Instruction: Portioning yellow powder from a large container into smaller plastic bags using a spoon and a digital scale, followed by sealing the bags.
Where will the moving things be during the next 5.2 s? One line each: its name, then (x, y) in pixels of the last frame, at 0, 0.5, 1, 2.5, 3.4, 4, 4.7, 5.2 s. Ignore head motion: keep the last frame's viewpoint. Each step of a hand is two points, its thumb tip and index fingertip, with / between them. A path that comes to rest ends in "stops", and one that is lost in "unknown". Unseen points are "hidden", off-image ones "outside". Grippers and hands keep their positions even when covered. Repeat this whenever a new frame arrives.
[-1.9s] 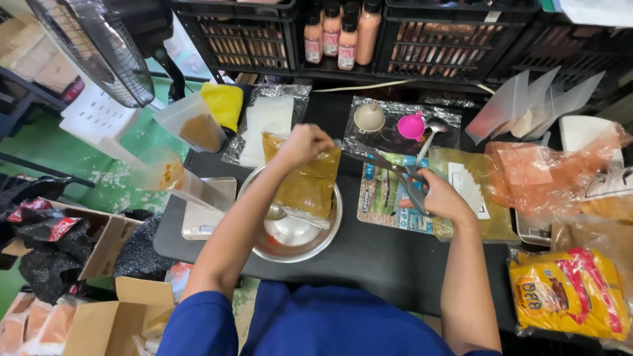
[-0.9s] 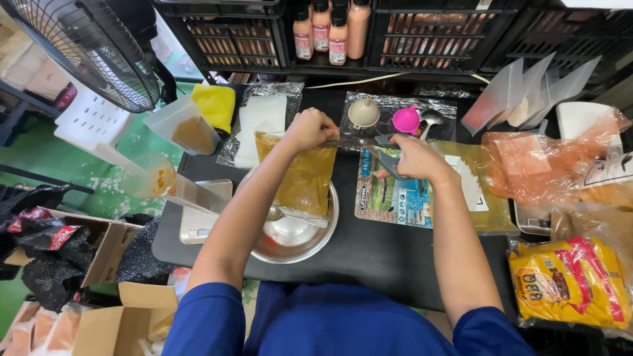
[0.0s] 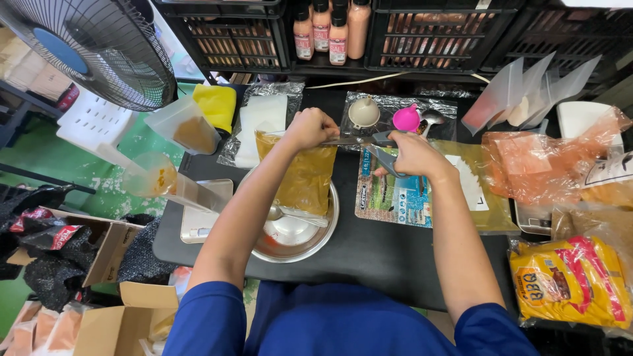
large bag of yellow powder: (302, 180) (301, 179) (298, 178) (278, 200) (288, 183) (298, 163) (285, 190) (296, 192)
scissors: (370, 145) (370, 145) (388, 184) (358, 219) (358, 219) (382, 186) (381, 187) (389, 203)
left hand: (337, 132)/(338, 134) (336, 133)/(337, 134) (301, 143)/(301, 143) (248, 171)/(246, 172) (253, 152)/(250, 155) (282, 137)/(271, 109) (269, 171)/(264, 178) (318, 171)/(317, 170)
right hand: (378, 173)/(391, 149) (381, 178)/(394, 150) (390, 210)/(406, 194) (306, 194)/(309, 187) (317, 160)/(319, 155) (383, 213)/(399, 196) (381, 212)/(401, 200) (395, 240)/(409, 213)

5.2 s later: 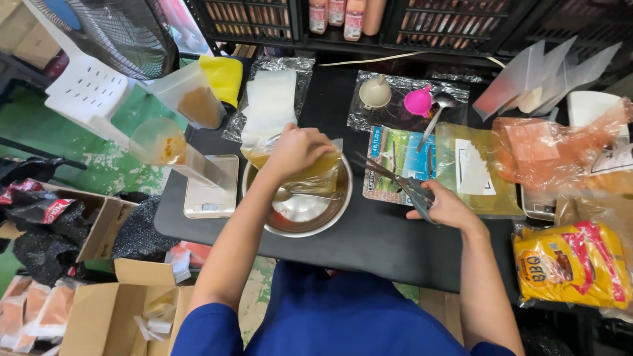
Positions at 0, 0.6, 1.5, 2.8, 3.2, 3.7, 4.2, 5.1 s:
large bag of yellow powder: (309, 170) (311, 170) (308, 167) (297, 170) (294, 165) (297, 165) (296, 161) (309, 158)
scissors: (404, 184) (379, 160) (404, 176) (406, 201) (406, 201) (406, 201) (406, 201) (393, 187)
left hand: (333, 149)/(331, 149) (335, 143)/(336, 143) (335, 142)/(335, 142) (265, 151)/(267, 151) (263, 141)/(264, 142) (267, 138)/(269, 138) (264, 135)/(266, 135) (302, 150)/(298, 117)
right hand: (405, 223)/(419, 196) (385, 201)/(399, 163) (397, 218)/(418, 190) (330, 158)/(328, 153) (332, 150)/(332, 145) (337, 150)/(330, 142) (338, 146)/(334, 139) (394, 186)/(414, 188)

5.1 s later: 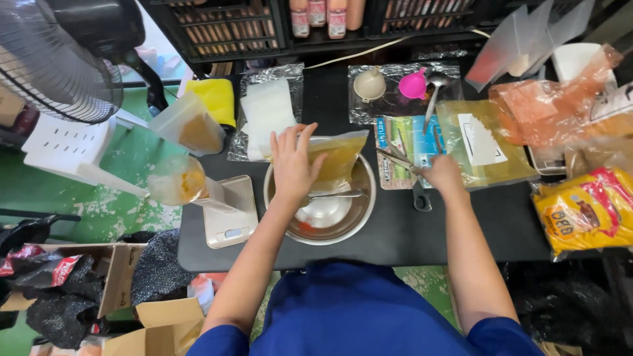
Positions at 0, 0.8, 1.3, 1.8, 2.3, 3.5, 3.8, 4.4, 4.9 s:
large bag of yellow powder: (332, 162) (329, 167) (328, 169) (330, 170) (323, 169) (311, 169) (309, 170) (320, 166) (320, 166)
scissors: (413, 173) (431, 157) (394, 142) (370, 145) (366, 146) (322, 146) (310, 148) (380, 124) (422, 202)
strip of plastic: hidden hidden hidden hidden hidden (326, 116) (327, 109) (312, 76) (413, 168)
left hand: (323, 155)/(314, 124) (349, 142)/(346, 138) (350, 138)/(346, 137) (352, 135)/(349, 137) (321, 143)/(317, 141) (311, 130)/(310, 129) (309, 125)/(309, 124) (308, 86)/(317, 80) (415, 175)/(416, 165)
right hand: (411, 171)/(429, 169) (431, 194)/(442, 161) (404, 167)/(404, 137) (384, 168)/(389, 138) (378, 173)/(387, 139) (326, 177)/(333, 136) (323, 177)/(329, 136) (385, 143)/(400, 122) (428, 206)/(432, 202)

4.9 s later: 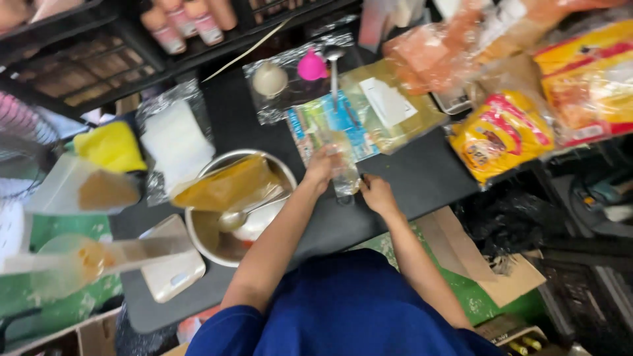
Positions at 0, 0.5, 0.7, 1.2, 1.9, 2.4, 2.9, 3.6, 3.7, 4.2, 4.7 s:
large bag of yellow powder: (230, 186) (230, 186) (230, 186) (230, 186) (219, 187) (216, 187) (208, 184) (203, 183) (200, 184) (192, 191) (175, 200)
scissors: (348, 182) (333, 186) stops
metal spoon: (251, 211) (251, 211) (251, 211) (252, 208) (259, 184) (243, 160) (217, 165) (222, 153) (226, 151) (225, 166) (243, 153)
strip of plastic: (334, 150) (374, 119) hidden hidden hidden hidden hidden hidden hidden hidden hidden
left hand: (338, 157)/(337, 146) (343, 168)/(339, 145) (315, 176)/(317, 187) (219, 224)/(214, 218) (197, 200)/(193, 197) (204, 202)/(201, 200) (205, 205)/(204, 202) (206, 200)/(202, 196) (206, 203)/(202, 201) (209, 209)/(192, 197) (179, 256)/(175, 256)
right hand: (358, 182)/(363, 176) (399, 118)/(410, 108) (358, 113)/(360, 120) (277, 205)/(271, 202) (308, 158)/(300, 167) (286, 143)/(282, 144) (246, 152)/(245, 153) (250, 133)/(249, 137) (256, 135)/(255, 136) (261, 142)/(258, 143) (285, 128)/(281, 127)

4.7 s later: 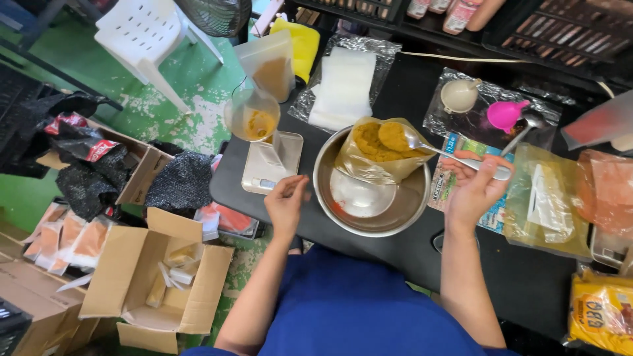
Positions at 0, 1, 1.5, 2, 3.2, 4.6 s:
metal spoon: (441, 152) (289, 123) (295, 118) (295, 111) (289, 113) (419, 160)
clear plastic funnel: (252, 116) (252, 116) (262, 122) (258, 121) (251, 112) (352, 198)
left hand: (306, 179)/(304, 177) (279, 150)/(203, 96) (284, 143)/(220, 116) (280, 145)/(194, 110) (270, 132)/(192, 83) (347, 198)/(331, 169)
right hand: (495, 162)/(490, 158) (326, 117)/(327, 113) (334, 114)/(337, 111) (338, 107)/(343, 103) (325, 111)/(330, 108) (450, 163)/(465, 159)

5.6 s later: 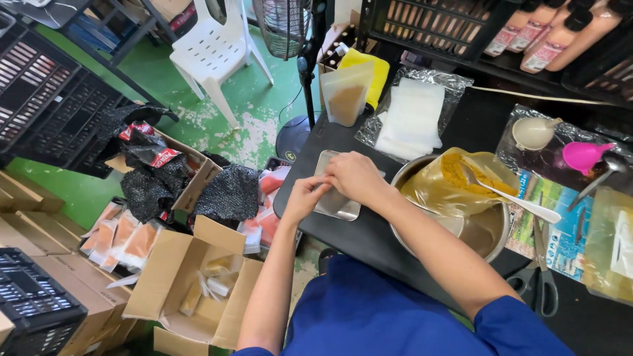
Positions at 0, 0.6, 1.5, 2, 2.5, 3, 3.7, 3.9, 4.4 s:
small translucent pouch: (332, 188) (357, 199) (345, 105) (329, 111) stops
small translucent pouch: hidden hidden hidden hidden hidden (411, 116) (413, 105) (437, 141) (431, 157)
digital scale: (335, 191) (335, 191) (335, 191) (345, 192) (360, 198) stops
left hand: (331, 185)/(334, 183) (348, 172)/(353, 175) (324, 118)/(326, 114) (325, 166)/(331, 157) (375, 152)/(377, 145) (407, 144)/(405, 137) (409, 131)/(411, 131) (430, 176)/(433, 173) (437, 179)/(440, 182)
right hand: (326, 180)/(336, 181) (366, 175)/(374, 178) (424, 215)/(424, 216) (392, 244)/(401, 245) (392, 248)/(402, 247) (392, 250)/(401, 254) (421, 207)/(426, 199) (442, 169)/(431, 166) (434, 174)/(427, 176)

